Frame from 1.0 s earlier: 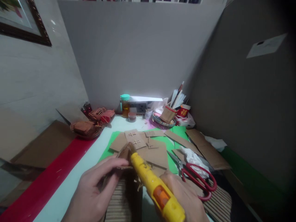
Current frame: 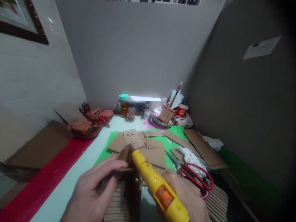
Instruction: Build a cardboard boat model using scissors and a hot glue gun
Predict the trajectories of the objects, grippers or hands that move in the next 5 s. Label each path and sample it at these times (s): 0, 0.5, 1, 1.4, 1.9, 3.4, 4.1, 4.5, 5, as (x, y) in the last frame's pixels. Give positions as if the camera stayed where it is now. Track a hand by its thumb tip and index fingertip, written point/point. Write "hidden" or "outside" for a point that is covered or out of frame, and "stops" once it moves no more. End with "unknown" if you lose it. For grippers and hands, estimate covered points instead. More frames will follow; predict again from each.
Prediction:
yellow hot glue gun: (158, 186) (168, 169) (176, 156) (162, 163) (152, 174) (154, 170) stops
cardboard boat hull with corrugated deck: (123, 195) (120, 195) (120, 195) (117, 194) (120, 200) (142, 213) (143, 215) (146, 214) outside
left hand: (117, 172)/(125, 166) (117, 170)/(124, 166) (118, 167)/(122, 163) (116, 165)/(114, 157) (123, 167)/(122, 160) (138, 191)/(140, 206) (136, 197)/(144, 207) (128, 198)/(139, 199) (133, 178)/(135, 174)

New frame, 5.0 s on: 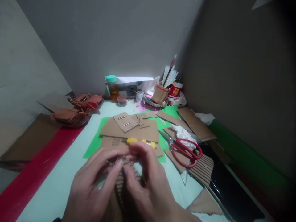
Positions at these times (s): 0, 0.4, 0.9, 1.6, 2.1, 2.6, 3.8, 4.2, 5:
cardboard boat hull with corrugated deck: (120, 197) (120, 197) (117, 198) (119, 200) (123, 197) (132, 190) (123, 187) (121, 187) (126, 187)
left hand: (121, 158)/(124, 154) (127, 158)/(124, 159) (117, 152)/(109, 147) (116, 154)/(111, 147) (122, 154)/(115, 141) (120, 150)/(130, 140) (126, 148)/(129, 142) (127, 150)/(132, 143) (128, 153)/(130, 144)
right hand: (129, 168)/(130, 147) (130, 171)/(127, 150) (122, 168)/(115, 162) (120, 172)/(117, 158) (126, 160)/(125, 148) (144, 141)/(140, 131) (121, 191)/(119, 191) (125, 197)/(121, 196) (115, 202)/(118, 197)

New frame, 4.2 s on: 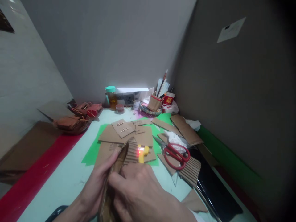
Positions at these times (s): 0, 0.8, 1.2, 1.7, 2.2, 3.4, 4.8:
cardboard boat hull with corrugated deck: (117, 185) (120, 185) (122, 190) (125, 191) (126, 191) (128, 192) (130, 192)
left hand: (123, 152)/(128, 147) (123, 155)/(125, 148) (131, 157)/(133, 146) (135, 160)/(139, 149) (136, 161)/(137, 153) (136, 162)/(141, 152) (136, 162)/(138, 155)
right hand: (119, 193)/(116, 192) (111, 197)/(114, 193) (134, 152)/(139, 138) (132, 152)/(132, 148) (134, 152)/(133, 145) (136, 148)/(135, 143) (136, 149)/(124, 154)

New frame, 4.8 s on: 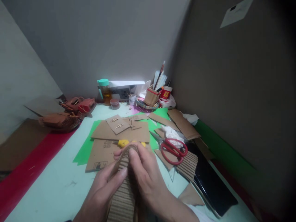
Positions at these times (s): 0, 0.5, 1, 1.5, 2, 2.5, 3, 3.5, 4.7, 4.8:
cardboard boat hull with corrugated deck: (124, 194) (126, 195) (119, 189) (106, 180) (91, 171) (96, 167) (98, 167) (97, 169) stops
left hand: (131, 161)/(134, 153) (131, 161)/(134, 150) (122, 155)/(125, 152) (108, 148)/(108, 134) (93, 139)/(92, 128) (83, 137)/(105, 140) (90, 137)/(111, 141) (94, 138)/(111, 139) (94, 135)/(115, 142) (94, 134)/(115, 141)
right hand: (130, 147)/(117, 153) (130, 145)/(119, 152) (116, 160)/(124, 135) (142, 137)/(143, 158) (120, 159)/(119, 152) (120, 161)/(116, 161) (99, 211)/(90, 193) (93, 218)/(81, 210) (105, 218)/(91, 200) (102, 221)/(89, 198)

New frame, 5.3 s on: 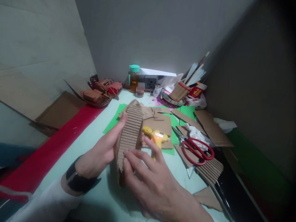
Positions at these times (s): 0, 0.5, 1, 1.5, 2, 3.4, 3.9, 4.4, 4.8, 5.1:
cardboard boat hull with corrugated deck: (129, 144) (130, 141) (127, 142) (126, 143) (125, 145) (128, 148) (129, 148) (129, 149) (121, 131) (125, 130)
left hand: (127, 114)/(142, 124) (124, 114)/(141, 126) (128, 120)/(136, 120) (127, 119)/(133, 117) (130, 120)/(133, 118) (134, 124)/(136, 119) (133, 122)/(135, 117) (132, 120)/(132, 117) unknown
right hand: (132, 176)/(122, 167) (131, 166)/(124, 160) (129, 168)/(122, 168) (129, 167)/(124, 167) (130, 170)/(123, 171) (131, 161)/(126, 147) (129, 163)/(124, 149) (132, 165)/(122, 149) (154, 146)/(149, 132) (151, 138)/(149, 140)

